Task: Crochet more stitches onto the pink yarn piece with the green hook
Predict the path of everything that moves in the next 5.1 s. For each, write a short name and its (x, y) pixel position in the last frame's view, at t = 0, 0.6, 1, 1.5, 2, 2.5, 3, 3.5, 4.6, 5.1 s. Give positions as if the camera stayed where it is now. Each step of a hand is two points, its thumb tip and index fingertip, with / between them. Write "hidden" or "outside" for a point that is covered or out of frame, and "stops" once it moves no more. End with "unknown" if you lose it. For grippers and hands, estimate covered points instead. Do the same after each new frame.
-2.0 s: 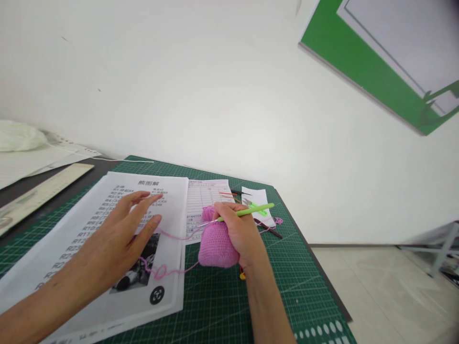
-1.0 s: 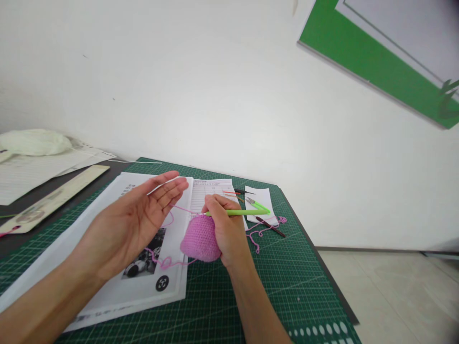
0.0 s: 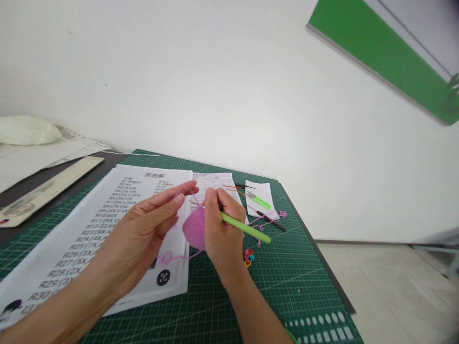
green crochet hook: (237, 224) (235, 235) (232, 231) (217, 252) (207, 260) (224, 237) (227, 247) (229, 242) (199, 265) (199, 247)
pink crocheted piece: (195, 229) (190, 235) (184, 233) (175, 236) (174, 231) (177, 248) (178, 252) (179, 253) (175, 228) (167, 232)
left hand: (188, 198)/(193, 186) (199, 214)/(200, 186) (186, 208)/(190, 185) (183, 216)/(186, 192) (182, 218)/(181, 190) (174, 223)/(184, 192) (178, 230)/(187, 196) (179, 228)/(190, 200) (184, 222)/(181, 196) (174, 210)/(174, 186)
right hand: (210, 192)/(213, 219) (202, 198)/(206, 223) (198, 199)/(201, 224) (197, 207)/(192, 223) (192, 211)/(189, 223) (185, 213)/(185, 235) (187, 214)/(185, 234) (189, 215)/(189, 238) (180, 213)/(184, 230) (172, 217)/(174, 220)

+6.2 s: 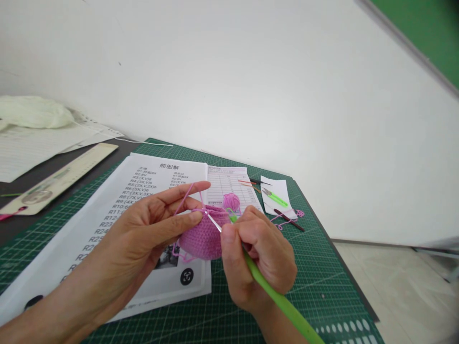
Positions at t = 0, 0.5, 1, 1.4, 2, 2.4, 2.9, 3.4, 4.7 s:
green crochet hook: (261, 280) (277, 272) (272, 264) (263, 253) (227, 287) (235, 268) (238, 280) (271, 294) (257, 284)
pink crocheted piece: (203, 235) (204, 241) (207, 246) (208, 251) (203, 233) (200, 241) (206, 236) (210, 258) (210, 257)
left hand: (203, 212)/(202, 182) (204, 213)/(204, 183) (208, 223)/(212, 189) (210, 224)/(215, 192) (211, 216)/(206, 185) (212, 220)/(203, 183) (203, 218)/(206, 191) (205, 226)/(209, 195) (221, 230)/(219, 186)
right hand: (228, 227)/(232, 259) (233, 230)/(247, 262) (232, 222)/(239, 245) (229, 214)/(225, 242) (217, 227)/(211, 244) (213, 214)/(218, 246) (214, 242)/(208, 235) (240, 242)/(227, 266) (207, 247)/(213, 238)

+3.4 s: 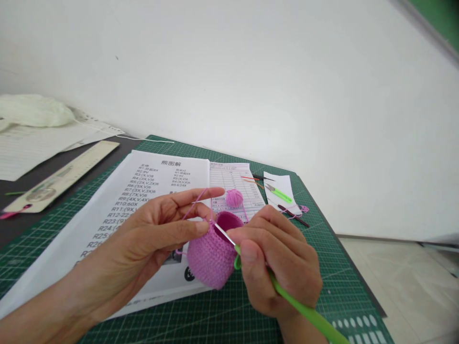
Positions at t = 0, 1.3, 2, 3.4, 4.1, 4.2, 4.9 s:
green crochet hook: (280, 290) (264, 280) (294, 279) (244, 280) (275, 287) (282, 287) (281, 275)
pink crocheted piece: (214, 253) (214, 252) (220, 265) (213, 226) (209, 247) (210, 251) (216, 260)
left hand: (208, 221)/(212, 189) (225, 225)/(222, 180) (218, 234)/(223, 190) (222, 212)/(214, 181) (212, 222)/(210, 186) (212, 225)/(211, 188) (213, 229)/(219, 191)
right hand: (246, 237)/(232, 262) (211, 242)/(217, 233) (255, 230)/(245, 263) (223, 229)/(221, 238) (240, 232)/(253, 274) (242, 231)/(262, 278) (239, 222)/(235, 244)

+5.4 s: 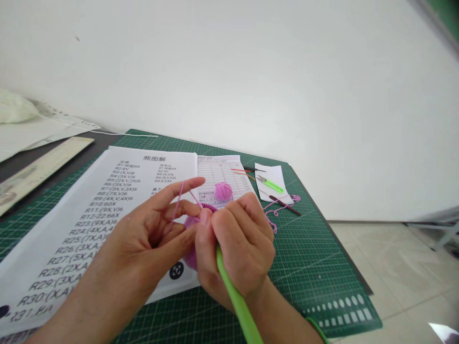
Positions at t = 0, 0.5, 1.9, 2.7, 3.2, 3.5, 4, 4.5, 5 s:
green crochet hook: (226, 278) (230, 288) (271, 284) (241, 282) (251, 280) (260, 280) (259, 279) (274, 256) (286, 265)
pink crocheted piece: (193, 239) (190, 242) (192, 268) (187, 256) (197, 258) (204, 261) (198, 259) (196, 270) (196, 260)
left hand: (200, 210)/(204, 175) (190, 226)/(197, 190) (193, 238)/(203, 195) (197, 232)/(188, 170) (186, 218)/(190, 165) (203, 244)/(196, 176) (200, 233)/(199, 177) (196, 232)/(200, 180) (203, 229)/(203, 181)
right hand: (209, 215)/(208, 253) (194, 242)/(195, 238) (217, 233)/(227, 279) (198, 240)/(196, 247) (212, 229)/(200, 244) (227, 224)/(213, 253) (229, 225)/(214, 255) (225, 223)/(211, 257) (225, 229)/(226, 267)

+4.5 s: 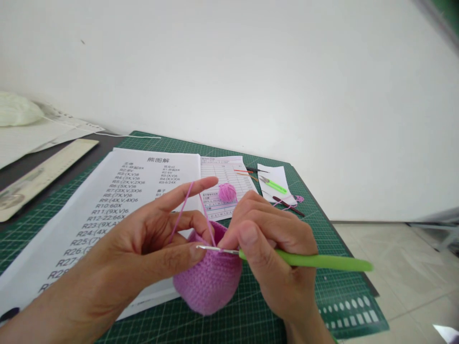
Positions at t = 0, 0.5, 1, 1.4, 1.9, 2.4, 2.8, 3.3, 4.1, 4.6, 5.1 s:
green crochet hook: (288, 259) (300, 268) (252, 282) (249, 307) (262, 299) (280, 295) (275, 282) (244, 283) (250, 287) (244, 279) (259, 279)
pink crocheted piece: (207, 272) (206, 262) (200, 222) (200, 237) (199, 250) (202, 260) (202, 269) (204, 246) (206, 238) (196, 231) (202, 242)
left hand: (207, 234)/(207, 182) (213, 232)/(210, 183) (218, 233)/(197, 175) (202, 219)/(196, 181) (193, 224)/(193, 185) (196, 235)/(200, 191) (203, 238)/(202, 190) (214, 237)/(197, 179) (216, 245)/(185, 172) (217, 241)/(187, 176) (216, 244)/(188, 177)
right hand: (238, 226)/(224, 260) (237, 231)/(238, 269) (211, 218)/(220, 245) (217, 250)/(209, 247) (228, 239)/(235, 280) (238, 235)/(245, 283) (228, 226)/(221, 251) (225, 219)/(223, 258) (234, 224)/(227, 260) (218, 211)/(219, 252) (224, 218)/(230, 259)

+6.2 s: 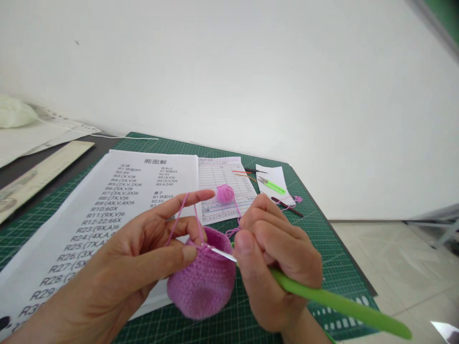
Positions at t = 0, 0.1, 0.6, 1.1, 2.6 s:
green crochet hook: (294, 288) (298, 282) (295, 262) (295, 260) (254, 282)
left hand: (196, 245)/(194, 194) (190, 245)/(192, 194) (200, 243)/(203, 196) (202, 244)/(205, 200) (206, 238)/(194, 183)
right hand: (241, 231)/(276, 279) (243, 231)/(280, 275) (252, 219)/(254, 265) (247, 222)/(256, 267) (214, 231)/(209, 254)

